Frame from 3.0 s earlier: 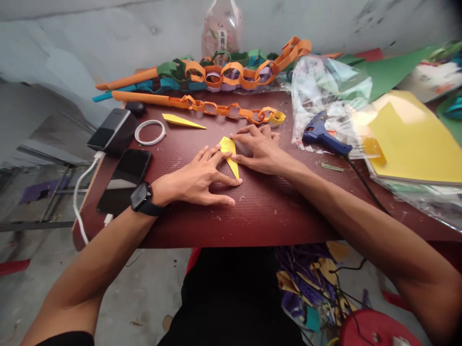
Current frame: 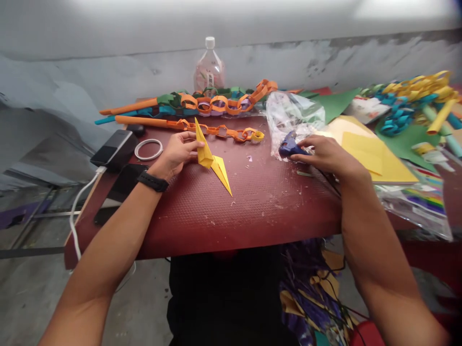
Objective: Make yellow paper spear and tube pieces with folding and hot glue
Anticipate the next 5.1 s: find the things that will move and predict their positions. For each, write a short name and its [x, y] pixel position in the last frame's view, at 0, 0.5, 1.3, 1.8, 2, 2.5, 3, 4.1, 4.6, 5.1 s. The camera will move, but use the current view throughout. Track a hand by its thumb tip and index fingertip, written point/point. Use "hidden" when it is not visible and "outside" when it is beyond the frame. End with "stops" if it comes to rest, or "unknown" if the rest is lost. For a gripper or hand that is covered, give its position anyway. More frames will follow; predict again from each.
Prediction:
blue hot glue gun: [290, 147] [291, 144] [294, 137] [324, 91] [275, 99] [249, 136] [250, 136] [249, 139] [247, 140] [255, 133]
right hand: [291, 157]/[293, 152] [289, 155]/[294, 149] [294, 153]/[298, 143] [317, 104]/[308, 116] [269, 115]/[268, 118] [242, 147]/[247, 147] [239, 147]/[250, 150] [237, 150]/[249, 151] [238, 150]/[245, 150] [246, 142]/[255, 147]

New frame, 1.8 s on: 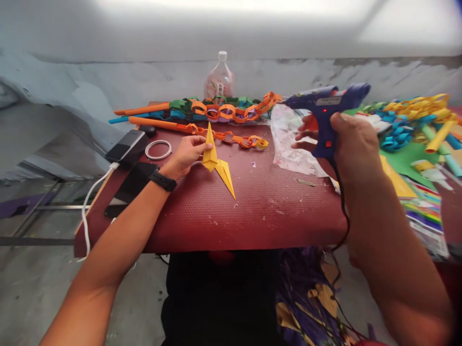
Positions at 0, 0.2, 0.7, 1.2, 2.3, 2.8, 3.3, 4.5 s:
folded yellow paper spearhead: [210, 152] [210, 153] [215, 151] [215, 151] [216, 150] [215, 148] [216, 147] [226, 157]
blue hot glue gun: [326, 108] [281, 112] [254, 143] [255, 144] [255, 146] [253, 147] [260, 141] [266, 136]
left hand: [213, 146]/[212, 145] [215, 149]/[213, 147] [217, 154]/[216, 148] [217, 152]/[214, 142] [218, 153]/[215, 142] [218, 152]/[215, 141] [217, 152]/[214, 142] [225, 161]/[226, 152]
right hand: [320, 119]/[311, 129] [276, 125]/[274, 128] [248, 152]/[252, 153] [245, 153]/[255, 156] [243, 155]/[254, 157] [244, 156]/[250, 156] [251, 148]/[260, 153] [248, 147]/[254, 146]

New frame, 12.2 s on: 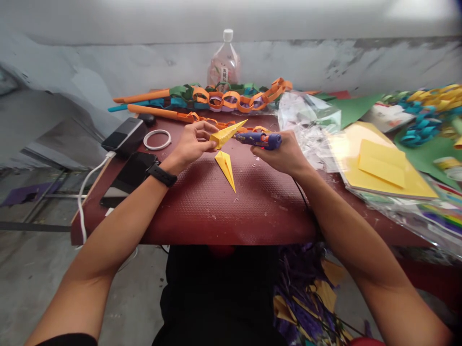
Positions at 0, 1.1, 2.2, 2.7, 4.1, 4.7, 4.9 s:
blue hot glue gun: [262, 140] [267, 133] [265, 137] [266, 134] [266, 136] [300, 130] [319, 141]
right hand: [255, 150]/[266, 153] [254, 141]/[267, 146] [250, 147]/[256, 146] [255, 142]/[268, 146] [254, 143]/[260, 147] [289, 139]/[311, 137] [305, 151]/[330, 150]

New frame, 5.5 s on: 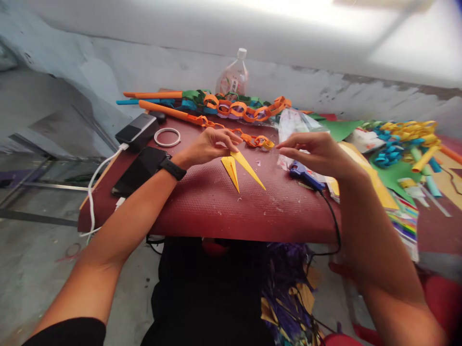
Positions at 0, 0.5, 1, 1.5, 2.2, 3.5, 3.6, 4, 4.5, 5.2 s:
folded yellow paper spearhead: [245, 164] [238, 168] [234, 167] [231, 168] [230, 168] [237, 149] [237, 148] [236, 145] [233, 141] [229, 137]
folded yellow paper spearhead: [231, 170] [231, 170] [231, 170] [231, 170] [230, 170] [238, 151] [238, 150] [237, 147] [234, 142] [230, 138]
left hand: [236, 156]/[236, 154] [237, 157]/[236, 153] [222, 153]/[233, 152] [226, 155]/[231, 154] [225, 156]/[229, 152] [244, 144]/[230, 144] [244, 144]/[230, 144] [244, 144]/[234, 140] [243, 145]/[233, 139] [242, 146]/[231, 138]
right hand: [277, 153]/[278, 155] [234, 159]/[242, 162] [230, 156]/[241, 161] [232, 160]/[239, 163] [228, 164]/[231, 160] [233, 162]/[242, 166] [234, 161]/[245, 165] [236, 158]/[247, 166] [236, 157]/[239, 167] [233, 154]/[239, 163]

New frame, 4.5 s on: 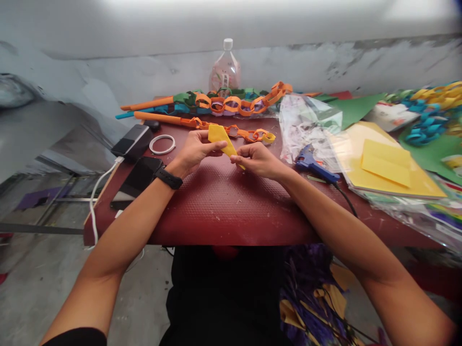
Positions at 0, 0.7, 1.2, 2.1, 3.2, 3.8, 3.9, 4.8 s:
folded yellow paper spearhead: [223, 141] [219, 137] [218, 135] [217, 124] [220, 127] [227, 123] [225, 126] [247, 130]
folded yellow paper spearhead: [223, 142] [219, 138] [218, 136] [217, 125] [220, 128] [226, 124] [223, 126] [247, 130]
left hand: [233, 144]/[225, 139] [233, 145]/[223, 138] [232, 147]/[222, 138] [218, 125]/[210, 125] [237, 148]/[228, 136] [239, 147]/[234, 141] [238, 146]/[233, 142] [243, 149]/[234, 141]
right hand: [226, 159]/[235, 168] [225, 155]/[236, 163] [226, 153]/[238, 162] [233, 147]/[237, 155] [228, 147]/[235, 151] [234, 144]/[236, 151] [234, 145]/[236, 152] [239, 138]/[243, 145]

